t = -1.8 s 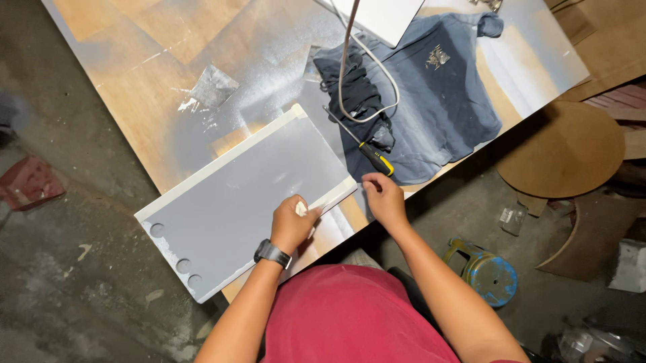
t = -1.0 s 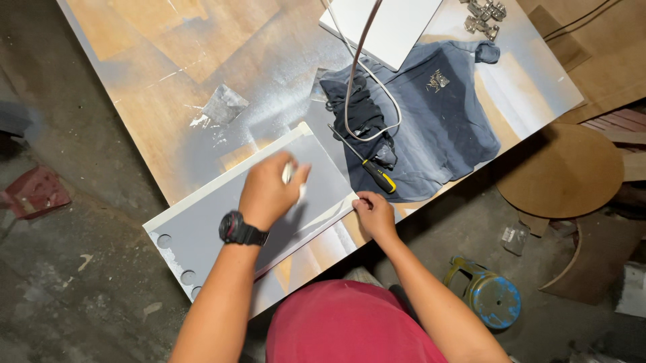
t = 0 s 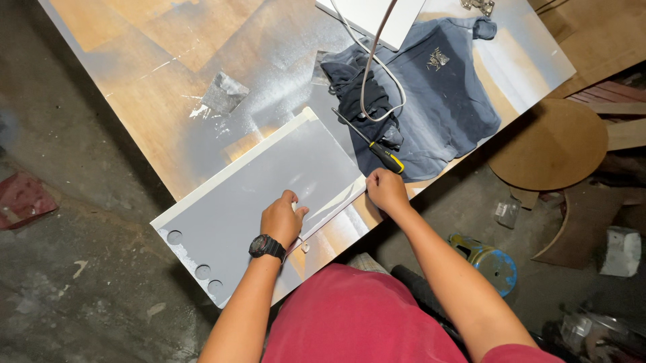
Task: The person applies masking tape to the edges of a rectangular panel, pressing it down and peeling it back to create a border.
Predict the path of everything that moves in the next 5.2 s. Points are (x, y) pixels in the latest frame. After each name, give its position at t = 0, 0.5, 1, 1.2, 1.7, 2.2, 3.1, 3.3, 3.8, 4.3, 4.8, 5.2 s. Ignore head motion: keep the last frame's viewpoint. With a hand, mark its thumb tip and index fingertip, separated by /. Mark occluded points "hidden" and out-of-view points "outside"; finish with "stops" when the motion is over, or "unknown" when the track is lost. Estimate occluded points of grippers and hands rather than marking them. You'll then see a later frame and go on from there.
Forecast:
crumpled wad of masking tape: (295, 206) (296, 206) (295, 206) (294, 206) (295, 206) (296, 206) (306, 226) (315, 233) (292, 220) (283, 228) (272, 231) (270, 231)
left hand: (307, 211)/(295, 205) (306, 211)/(295, 206) (306, 210)/(295, 206) (306, 210)/(295, 206) (306, 211)/(295, 206) (306, 211)/(295, 206) (311, 193)/(315, 198) (316, 209)/(323, 207) (306, 213)/(302, 228) (293, 226)/(292, 231) (279, 231)/(283, 229) (278, 232)/(283, 230)
right hand: (369, 180)/(371, 184) (371, 177)/(374, 181) (368, 181)/(372, 183) (369, 181)/(374, 182) (367, 178)/(370, 183) (366, 183)/(369, 185) (343, 191)/(343, 190) (321, 225)/(317, 219) (362, 187)/(360, 182) (346, 199)/(344, 200) (308, 222)/(311, 223) (308, 221)/(311, 221)

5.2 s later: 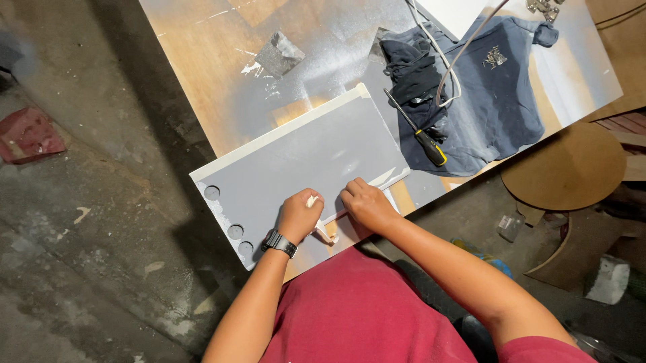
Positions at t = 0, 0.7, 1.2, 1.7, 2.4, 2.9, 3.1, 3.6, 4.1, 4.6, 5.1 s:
crumpled wad of masking tape: (312, 202) (309, 201) (312, 204) (310, 205) (309, 205) (308, 205) (309, 205) (309, 205) (316, 207) (324, 220) (319, 226)
left hand: (321, 204)/(324, 203) (319, 206)/(323, 205) (318, 206)/(322, 206) (318, 210)/(323, 210) (319, 211)/(324, 210) (319, 212)/(323, 211) (320, 210)/(323, 211) (321, 208)/(323, 205) (324, 205)/(324, 200) (336, 218)/(336, 212) (330, 223)/(330, 219)
right hand: (346, 199)/(349, 200) (348, 200)/(347, 198) (348, 198)/(351, 200) (353, 190)/(353, 190) (349, 199)/(350, 200) (398, 173)/(396, 171) (390, 180)/(388, 182) (390, 179)/(391, 180) (380, 181)/(387, 179) (386, 179)/(386, 179) (376, 186)/(387, 181)

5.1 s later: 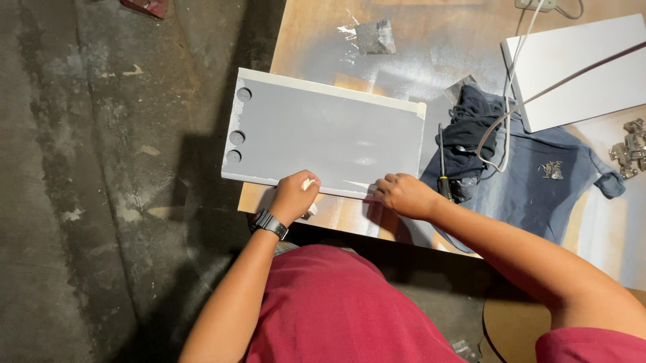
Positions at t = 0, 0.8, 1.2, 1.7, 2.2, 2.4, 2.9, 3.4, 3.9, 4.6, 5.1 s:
crumpled wad of masking tape: (307, 185) (307, 189) (228, 109) outside outside outside outside outside outside outside outside
left hand: (317, 189)/(319, 187) (300, 153)/(314, 175) (220, 103)/(226, 60) outside outside outside outside outside outside outside outside
right hand: (377, 194)/(388, 196) (328, 183)/(324, 156) (255, 73)/(250, 57) outside outside outside outside outside outside outside outside

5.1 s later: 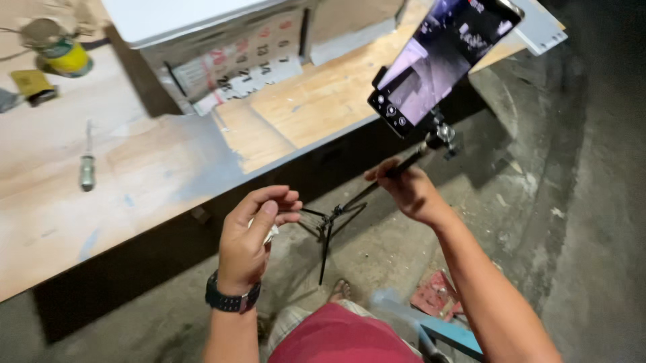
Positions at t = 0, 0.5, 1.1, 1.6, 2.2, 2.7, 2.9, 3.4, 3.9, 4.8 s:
crumpled wad of masking tape: (271, 233) (382, 169) (434, 89) (464, 71) (493, 53) (514, 40) (519, 40) (530, 38) (525, 33) hidden
black tripod stand: (373, 186) (415, 169) (441, 145) (451, 134) (462, 126) (460, 126) (459, 130) (460, 123) (467, 118) (500, 91)
smartphone with lit screen: (444, 61) (517, 47) (548, 5) outside outside outside (564, 1) outside outside outside
left hand: (270, 202)/(282, 188) (391, 146)/(399, 142) (448, 70)/(454, 71) (477, 50)/(480, 47) (530, 41)/(523, 29) (525, 15)/(528, 11) (531, 18)/(533, 37) (537, 16)/(541, 32) (538, 10)/(536, 12) (531, 3)/(532, 10)
right hand: (379, 179)/(377, 176) (443, 147)/(440, 143) (477, 102)/(480, 98) (502, 86)/(508, 82) (514, 89)/(519, 84) (519, 82)/(518, 73) (525, 76)/(530, 91) (524, 73)/(532, 90) (534, 66)/(525, 62) (593, 33)/(581, 23)

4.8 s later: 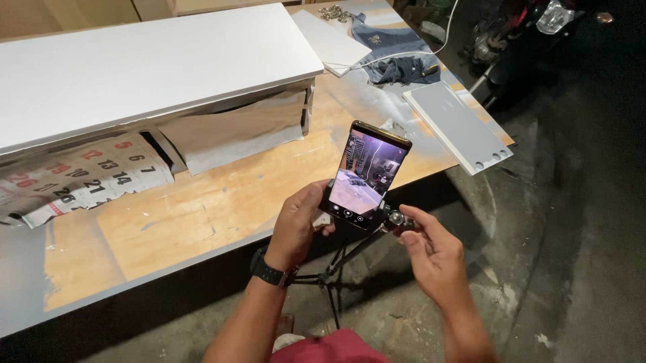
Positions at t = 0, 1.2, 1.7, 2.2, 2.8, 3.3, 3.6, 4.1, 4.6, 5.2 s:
crumpled wad of masking tape: hidden hidden hidden hidden (304, 221) (399, 334) (473, 305) (514, 224) (537, 160) (506, 124)
left hand: (319, 187)/(343, 184) (331, 187)/(346, 189) (332, 186)/(347, 188) (334, 189)/(342, 186) (328, 216)/(322, 182) (395, 313)/(397, 321) (463, 301)/(469, 285) (497, 231)/(495, 225) (521, 174)/(518, 173) (489, 124)/(500, 125)
right hand: (407, 233)/(403, 209) (402, 232)/(404, 221) (414, 231)/(410, 228) (417, 220)/(413, 250) (442, 240)/(410, 259) (420, 332)/(420, 341) (466, 311)/(457, 297) (500, 240)/(498, 230) (529, 172)/(537, 176) (532, 125)/(529, 123)

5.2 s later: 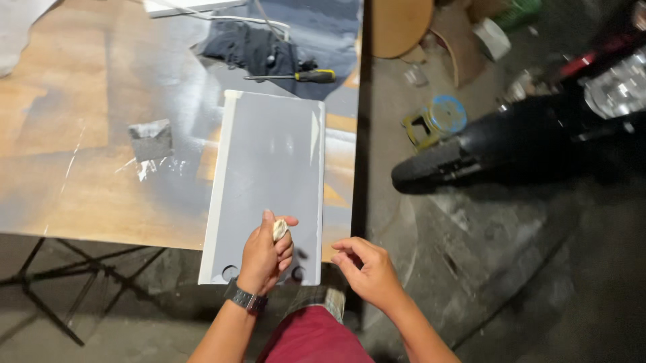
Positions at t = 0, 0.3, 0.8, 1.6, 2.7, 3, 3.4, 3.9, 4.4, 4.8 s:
gray rectangular panel with three holes: (266, 184) (266, 184) (266, 184) (258, 197) (263, 203) stops
crumpled wad of masking tape: (280, 229) (298, 164) (201, 88) (162, 26) stops
left hand: (267, 212)/(297, 222) (290, 159)/(290, 146) (218, 115)/(175, 91) (292, 241)/(285, 240) (248, 141)/(234, 138) stops
right hand: (335, 256)/(334, 248) (345, 182)/(340, 177) (311, 136)/(304, 137) (250, 99)/(244, 98) (216, 101)/(214, 103) (218, 101)/(222, 102) (216, 103)/(218, 105) (224, 90)/(222, 93) (234, 101)/(235, 100) (233, 99)/(238, 98)

